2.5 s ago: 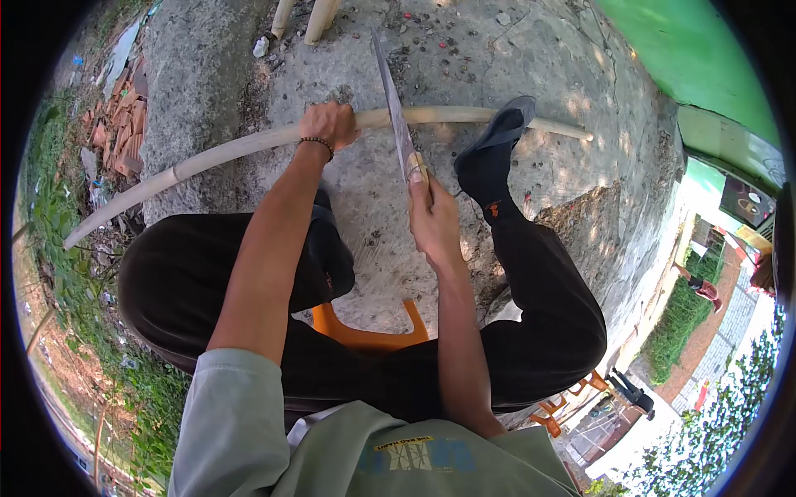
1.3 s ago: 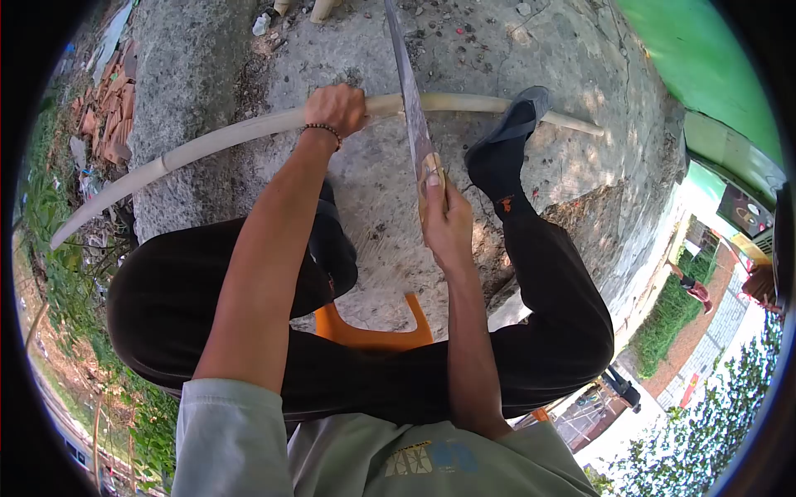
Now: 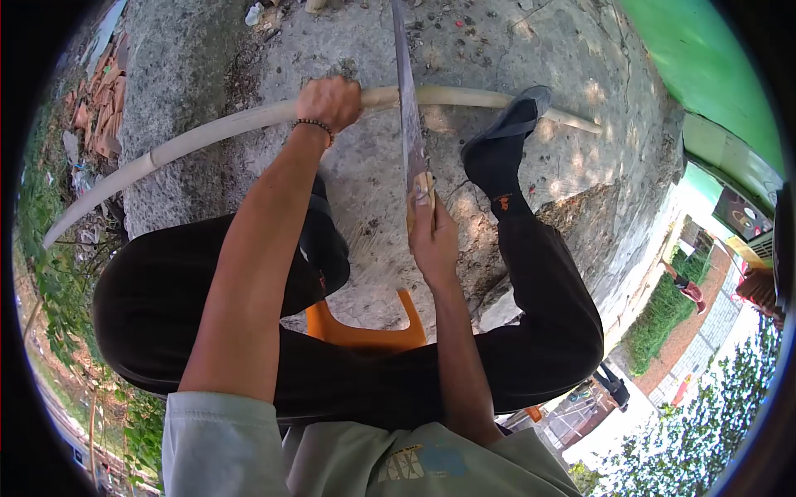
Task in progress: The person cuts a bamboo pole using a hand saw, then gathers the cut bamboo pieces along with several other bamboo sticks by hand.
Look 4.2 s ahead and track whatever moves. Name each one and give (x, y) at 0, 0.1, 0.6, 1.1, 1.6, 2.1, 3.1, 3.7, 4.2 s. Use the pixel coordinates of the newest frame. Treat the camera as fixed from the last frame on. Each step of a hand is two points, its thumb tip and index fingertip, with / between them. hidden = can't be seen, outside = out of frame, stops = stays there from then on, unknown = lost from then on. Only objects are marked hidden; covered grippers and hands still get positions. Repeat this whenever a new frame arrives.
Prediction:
hand saw: (412, 130) (417, 153) (495, 227) (719, 386) (544, 280) (498, 246) hidden hidden hidden
bamboo pole: (301, 109) (302, 109) (331, 92) (235, 43) hidden hidden outside (605, 98) (466, 15)
left hand: (352, 98)/(345, 100) (355, 105)/(345, 102) (359, 95)/(349, 83) (279, 38)/(264, 17) unknown
right hand: (422, 205)/(419, 197) (429, 227)/(422, 222) (510, 292)/(491, 282) (658, 432)/(658, 414) (512, 293)/(529, 286) (462, 257)/(458, 250) (675, 229)/(687, 218) (663, 259)/(671, 249) (622, 206)/(627, 196)

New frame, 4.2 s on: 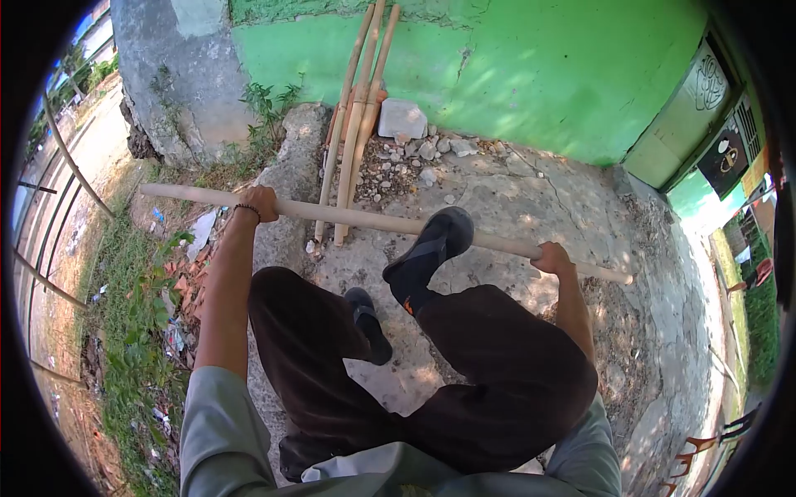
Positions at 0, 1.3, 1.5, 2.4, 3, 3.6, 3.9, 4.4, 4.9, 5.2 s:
bamboo pole: (367, 220) (292, 179) (175, 185) (256, 214) (352, 224) (464, 216) (464, 241) (454, 222) (411, 98) (398, 126)
short bamboo piece: hidden hidden (517, 158) (495, 231) (497, 280) (477, 280) (477, 280) (481, 250) (392, 102) (379, 135)
left hand: (271, 215)/(266, 204) (236, 197)/(229, 188) (208, 183)/(201, 182) (269, 232)/(260, 229) (325, 250)/(317, 244) (448, 239)/(450, 227) (471, 265)/(471, 245) (446, 251)/(448, 228) (404, 133)/(384, 118) (390, 159)/(373, 141)
right hand: (533, 260)/(537, 253) (514, 196)/(519, 189) (518, 196)/(530, 191) (489, 248)/(496, 243) (500, 274)/(498, 263) (446, 289)/(446, 281) (416, 321)/(413, 321) (419, 318)/(414, 318) (418, 322)/(413, 321) (426, 326)/(421, 325)

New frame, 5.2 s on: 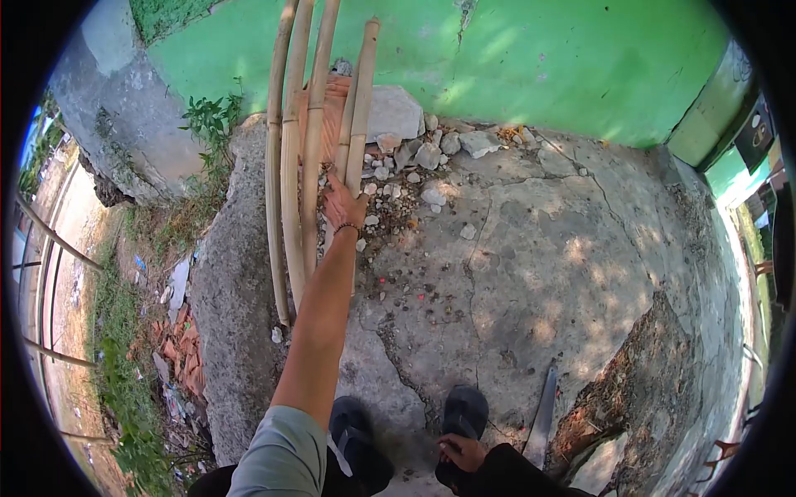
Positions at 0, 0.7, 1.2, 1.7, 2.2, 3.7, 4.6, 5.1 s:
bamboo pole: (357, 149) (337, 123) (339, 99) stops
short bamboo piece: (342, 155) (358, 132) (417, 181) (438, 176) stops
bamboo stick: (291, 155) (291, 155) (291, 155) (291, 155) (267, 157) (298, 160) (332, 147) (427, 122)
left hand: (366, 193)/(334, 168) (347, 141)/(333, 112) (375, 218)/(363, 192) outside (290, 428)/(277, 423) (309, 299)/(301, 283) (391, 372)/(362, 365) (389, 439)/(356, 425)
right hand: (443, 444)/(437, 440) (446, 445)/(439, 443) (441, 424)/(439, 423) (689, 445)/(685, 419) outside (543, 460)/(543, 423) (547, 445)/(549, 407) (539, 450)/(546, 414)

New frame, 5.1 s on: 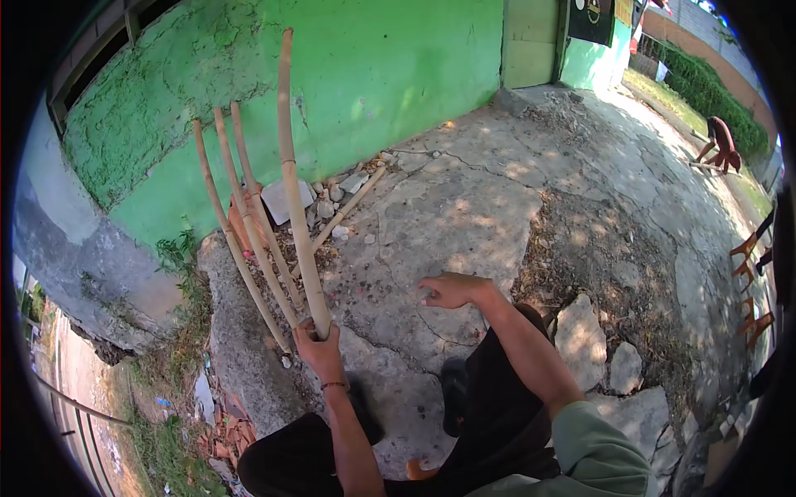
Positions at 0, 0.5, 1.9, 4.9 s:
bamboo stick: (294, 193) (349, 218) (355, 259) (352, 266)
left hand: (333, 322)/(314, 319) (261, 306)/(256, 288) (283, 337)/(274, 333) (278, 346)/(268, 338)
right hand: (424, 301)/(421, 284) (434, 296)/(430, 278) (445, 299)/(436, 283) (573, 371)/(588, 354)

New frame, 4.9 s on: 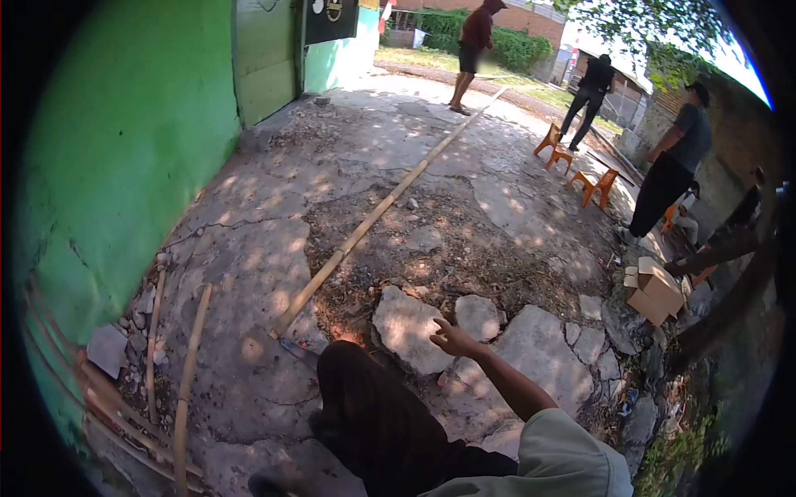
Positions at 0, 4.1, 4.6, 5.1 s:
bamboo stick: (185, 385) hidden hidden (187, 340)

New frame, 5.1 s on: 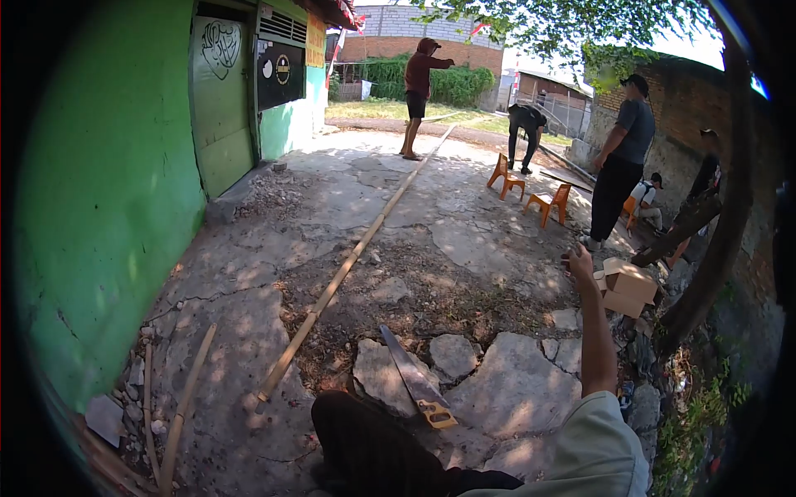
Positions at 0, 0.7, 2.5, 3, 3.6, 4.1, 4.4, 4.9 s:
hand saw: (417, 381) (417, 381) (417, 381) (409, 372) (414, 374) (307, 360) (288, 365) (219, 349)
bamboo stick: (183, 408) (252, 335) (129, 370) (115, 456) (136, 490) (132, 486) outside hidden
left hand: outside (199, 484)/(180, 466) outside/(156, 496) outside outside outside outside unknown
right hand: (555, 251)/(560, 244) (260, 380)/(257, 361) (389, 361)/(382, 347) (414, 408)/(415, 380) (421, 402)/(426, 389) (326, 373)/(330, 374) (304, 366)/(312, 375) (235, 375)/(232, 365)

